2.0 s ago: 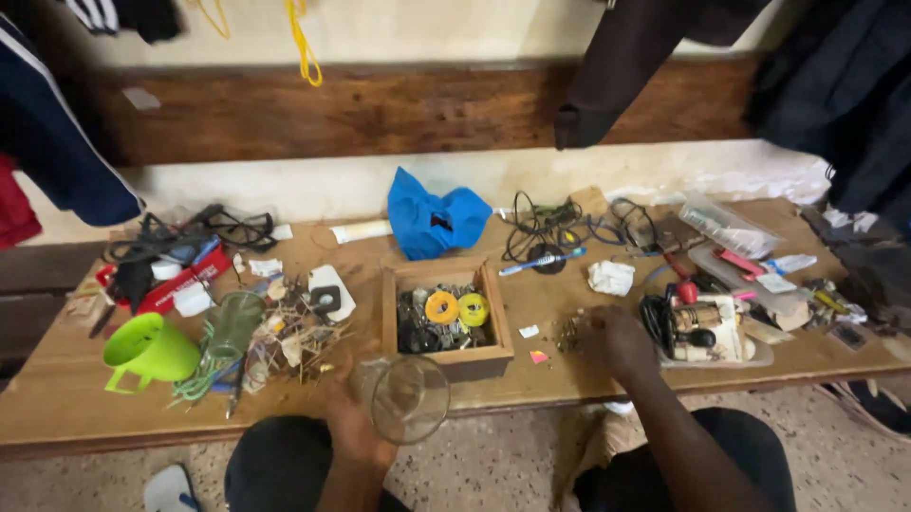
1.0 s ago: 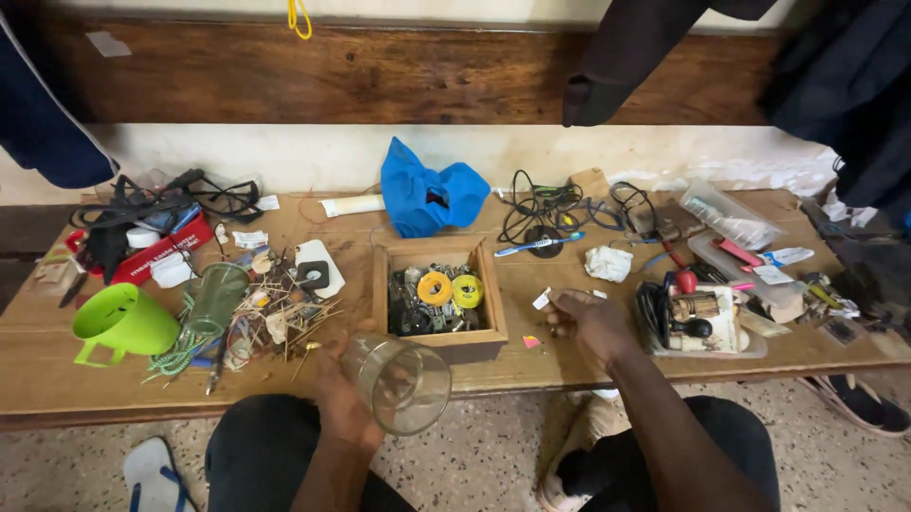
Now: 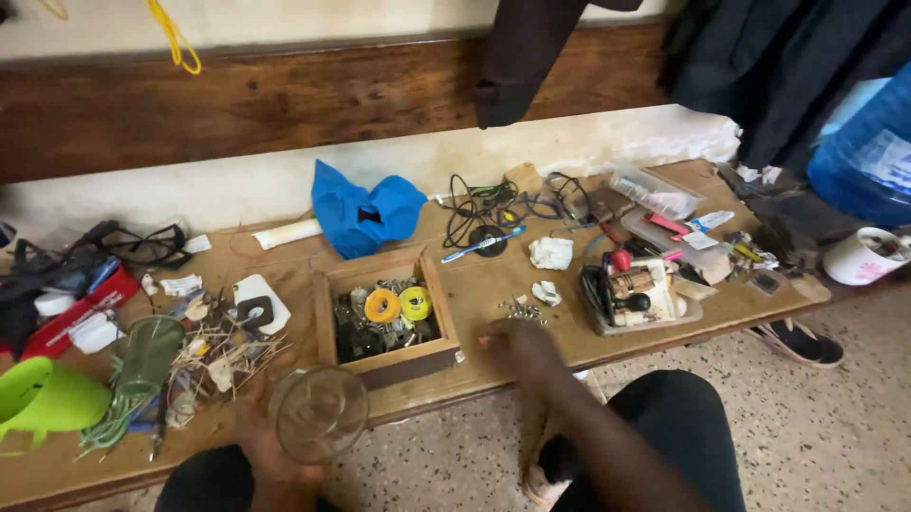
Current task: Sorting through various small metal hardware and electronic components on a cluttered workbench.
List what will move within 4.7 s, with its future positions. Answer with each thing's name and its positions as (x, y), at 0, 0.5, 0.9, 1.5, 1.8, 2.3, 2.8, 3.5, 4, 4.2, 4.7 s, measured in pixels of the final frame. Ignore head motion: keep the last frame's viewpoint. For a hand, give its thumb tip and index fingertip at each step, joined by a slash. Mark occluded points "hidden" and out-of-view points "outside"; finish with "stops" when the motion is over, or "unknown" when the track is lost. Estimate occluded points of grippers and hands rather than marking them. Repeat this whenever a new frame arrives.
clear drinking glass: (316, 412) (333, 411) (332, 404) (327, 411) (331, 410) (357, 419) (366, 397) (358, 374) (371, 398) (404, 391) (370, 397)
large crumpled white paper: (551, 253) (551, 253) (551, 253) (551, 253) (551, 253) (569, 252) (352, 274) (211, 307) stops
left hand: (257, 375)/(292, 357) (277, 372)/(310, 356) (273, 370)/(308, 354) (270, 372)/(302, 354) (272, 369)/(307, 355) (280, 404)/(296, 379) (254, 386)/(293, 362) (266, 384)/(283, 365) (294, 370)/(332, 362) (327, 380)/(352, 361) (387, 406)/(358, 355)
right hand: (494, 348)/(489, 335) (519, 329)/(519, 321) (490, 355)/(492, 351) (489, 339)/(489, 352) (537, 295)/(531, 304) (534, 270)/(535, 255) (359, 294)/(343, 270) (248, 284)/(235, 254) (328, 474)/(360, 345) (366, 454)/(390, 345) (348, 457)/(372, 342)

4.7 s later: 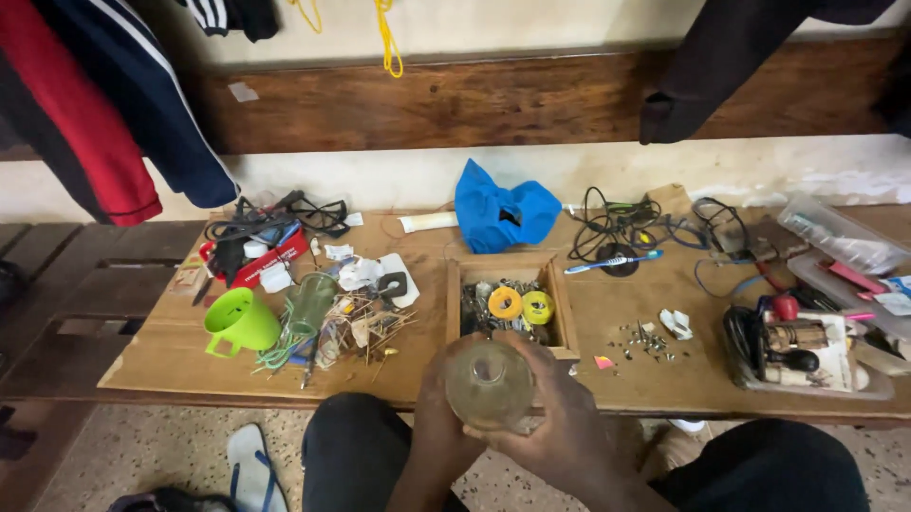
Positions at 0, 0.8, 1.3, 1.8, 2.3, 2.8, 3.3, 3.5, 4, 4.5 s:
clear drinking glass: (490, 384) (713, 246) (690, 253) stops
left hand: (515, 395)/(493, 342) (582, 467)/(587, 447) (599, 460)/(603, 449) (598, 468)/(607, 453) (592, 467)/(599, 454) (594, 460)/(599, 451) (598, 465)/(604, 458) (594, 465)/(596, 458) stops
right hand: (470, 431)/(504, 333) (682, 253)/(756, 221) (682, 255)/(742, 225) (674, 373)/(665, 349) (659, 326)/(656, 331) (672, 307)/(668, 311) (613, 358)/(610, 361) (618, 357)/(613, 358) (670, 363)/(657, 347) (654, 326)/(646, 321)

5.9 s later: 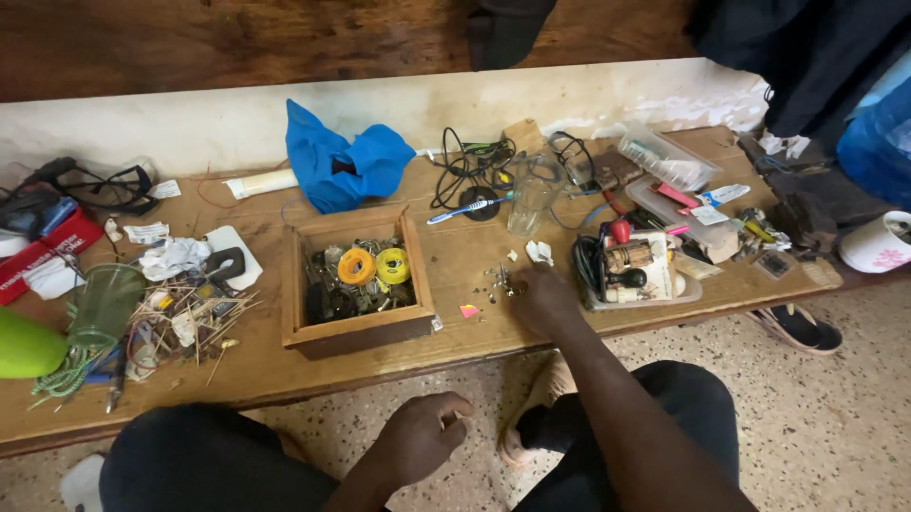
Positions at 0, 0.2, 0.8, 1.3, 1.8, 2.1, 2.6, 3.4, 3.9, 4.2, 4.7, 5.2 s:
small crumpled white paper: (539, 252) (539, 252) (539, 252) (539, 252) (539, 252) (539, 252) (539, 252) (539, 252) (539, 252) (540, 244) (517, 260) (493, 277)
bunch of small metal screws: (498, 283) (497, 283) (498, 293) (507, 335) (491, 380) (491, 381) (491, 385) (491, 400) hidden hidden hidden hidden
left hand: (466, 422)/(472, 417) (462, 424)/(467, 419) (471, 366)/(507, 360) (486, 362)/(508, 335) (483, 363)/(506, 347) (488, 371)/(511, 347) (485, 373)/(509, 355) (501, 378)/(499, 386) (381, 251)/(387, 229) (393, 267)/(395, 258) (405, 279)/(404, 270) (405, 278)/(407, 274)
right hand: (518, 300)/(511, 283) (513, 277)/(513, 265) (508, 284)/(499, 288) (510, 324)/(501, 327) (511, 293)/(492, 279) (478, 302)/(473, 302) (504, 332)/(481, 341) (501, 332)/(494, 329) (498, 310)/(495, 306) (524, 279)/(518, 265) (502, 245)/(523, 241) (450, 340)/(443, 305)

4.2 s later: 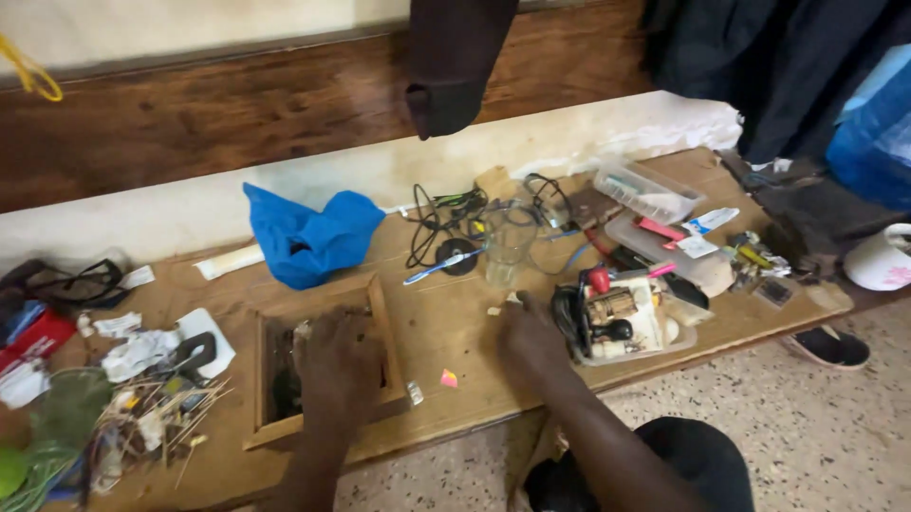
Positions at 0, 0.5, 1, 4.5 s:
small crumpled white paper: (514, 299) (490, 319) (466, 340) (483, 316)
plastic tray full of tools and cables: (622, 319) (622, 319) (622, 319) (587, 279)
left hand: (362, 339)/(364, 329) (376, 350)/(375, 340) (375, 351)/(377, 345) (365, 361)/(375, 348)
right hand: (507, 329)/(501, 313) (481, 296)/(504, 288) (433, 406)/(424, 367) (652, 284)/(641, 302)

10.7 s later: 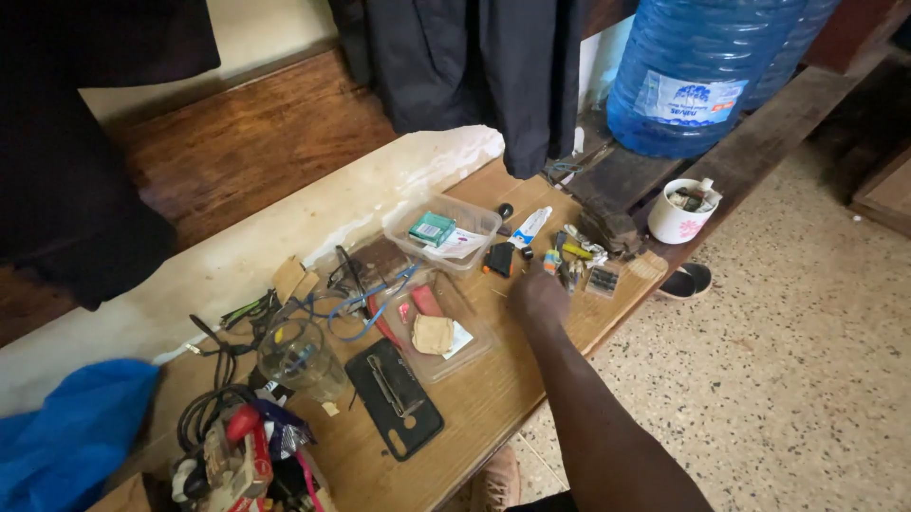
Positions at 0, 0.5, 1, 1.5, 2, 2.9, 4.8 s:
slim shiny metal tool: (572, 274) (572, 274) (570, 261) (523, 249) outside hidden hidden
small clear case of bits: (602, 282) (602, 282) hidden hidden hidden hidden (556, 318)
right hand: (524, 277)/(530, 276) (525, 271)/(523, 275) (560, 268)/(576, 281) (520, 285)/(539, 292) outside outside (564, 297)/(582, 309)

